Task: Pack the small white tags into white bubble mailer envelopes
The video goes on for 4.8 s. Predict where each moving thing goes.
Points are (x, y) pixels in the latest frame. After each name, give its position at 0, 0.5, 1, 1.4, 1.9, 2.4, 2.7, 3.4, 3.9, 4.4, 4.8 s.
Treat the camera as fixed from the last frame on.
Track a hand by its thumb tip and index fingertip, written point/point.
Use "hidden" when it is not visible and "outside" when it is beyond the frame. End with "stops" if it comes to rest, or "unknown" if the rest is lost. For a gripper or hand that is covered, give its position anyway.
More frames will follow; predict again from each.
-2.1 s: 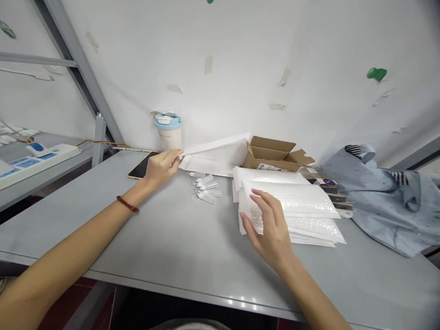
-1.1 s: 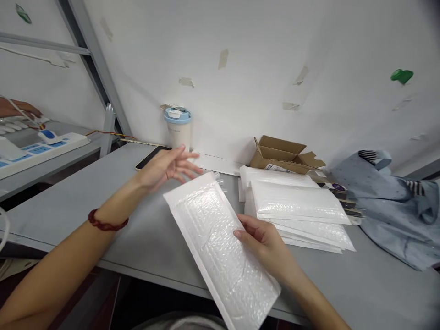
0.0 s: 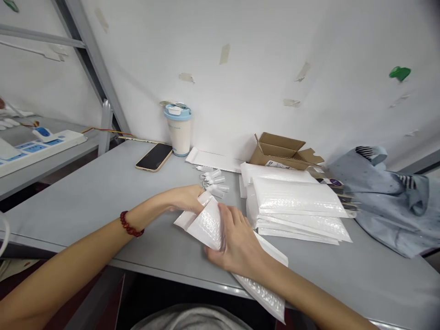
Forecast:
white bubble mailer: (232, 252) (241, 262) stops
small white tag: hidden hidden (215, 194) (209, 193) (199, 192) (198, 197) hidden hidden hidden hidden hidden
small white tag: hidden (222, 189) (222, 189) (222, 189) (222, 189) (222, 189) (222, 189) (221, 190) (203, 184) (194, 199) hidden
left hand: (206, 217)/(205, 216) (204, 196)/(195, 197) (206, 189)/(204, 187) (200, 189)/(196, 191) (194, 184)/(189, 185) (194, 189)/(188, 189) (198, 208)/(196, 211) (210, 190)/(205, 191) (194, 175)/(190, 178) (189, 190)/(181, 191) (194, 204)/(190, 202)
right hand: (211, 248)/(215, 206) (218, 237)/(220, 217) (216, 239)/(218, 216) (214, 239)/(218, 217) (217, 236)/(219, 213) stops

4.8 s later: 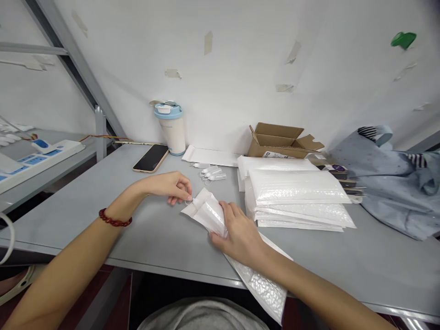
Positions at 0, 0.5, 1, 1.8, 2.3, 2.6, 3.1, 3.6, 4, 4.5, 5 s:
small white tag: (218, 175) (218, 175) (218, 175) (218, 175) (211, 171) (196, 183) (187, 204) hidden hidden hidden hidden
left hand: (192, 201)/(189, 200) (200, 204)/(190, 209) (195, 224)/(184, 224) (202, 180)/(205, 177) (201, 168)/(199, 170) (188, 173)/(188, 177) (181, 190)/(183, 197) (211, 205)/(215, 205) (208, 203)/(206, 200) (209, 197)/(207, 202) (218, 196)/(212, 209)
right hand: (215, 232)/(217, 207) (214, 232)/(218, 205) (213, 241)/(216, 207) (212, 243)/(215, 208) (213, 242)/(215, 208) (213, 240)/(217, 206) (215, 235)/(220, 206) (214, 234)/(220, 207) (229, 210)/(224, 218) (234, 207)/(229, 214) (232, 208)/(230, 215)

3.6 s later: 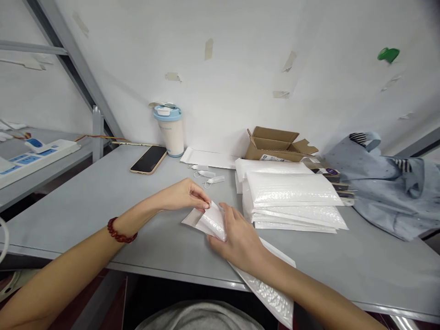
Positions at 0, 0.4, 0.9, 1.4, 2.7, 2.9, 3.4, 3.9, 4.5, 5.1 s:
white bubble mailer: (241, 257) (237, 260) (236, 258) (236, 259) (235, 264) (287, 251) (280, 167) (284, 165) stops
white bubble mailer: (209, 159) (209, 159) (209, 159) (209, 159) (209, 159) (209, 159) (209, 159) (209, 159) (213, 149) (193, 211)
left hand: (209, 207)/(213, 207) (205, 205)/(203, 202) (206, 199)/(205, 204) (216, 198)/(210, 211) (212, 210)/(215, 210) (225, 187)/(219, 191) (257, 163)/(249, 167) (201, 155)/(200, 152) (191, 147)/(188, 147) (174, 165)/(171, 163)
right hand: (211, 236)/(217, 209) (226, 212)/(221, 220) (231, 209)/(226, 217) (229, 210)/(228, 217) (221, 209)/(218, 210) (227, 202)/(215, 211) (220, 210)/(212, 225) (218, 208)/(213, 225) (218, 206)/(216, 221) (216, 221)/(225, 184)

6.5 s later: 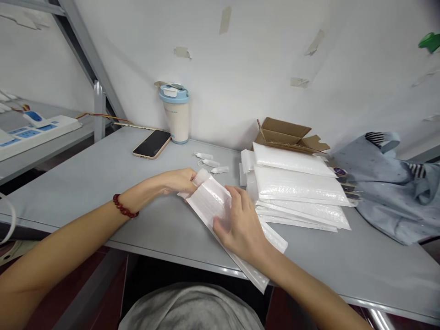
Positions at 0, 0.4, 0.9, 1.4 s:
white bubble mailer: (232, 227) (242, 233) (238, 237) (237, 238)
small white tag: (221, 170) (221, 170) (220, 171) (200, 158)
left hand: (201, 198)/(202, 198) (214, 188)/(206, 198) (209, 175)/(206, 178) (184, 165)/(179, 170)
right hand: (215, 219)/(224, 188) (218, 223)/(220, 191) (210, 227)/(214, 197) (214, 222)/(217, 199)

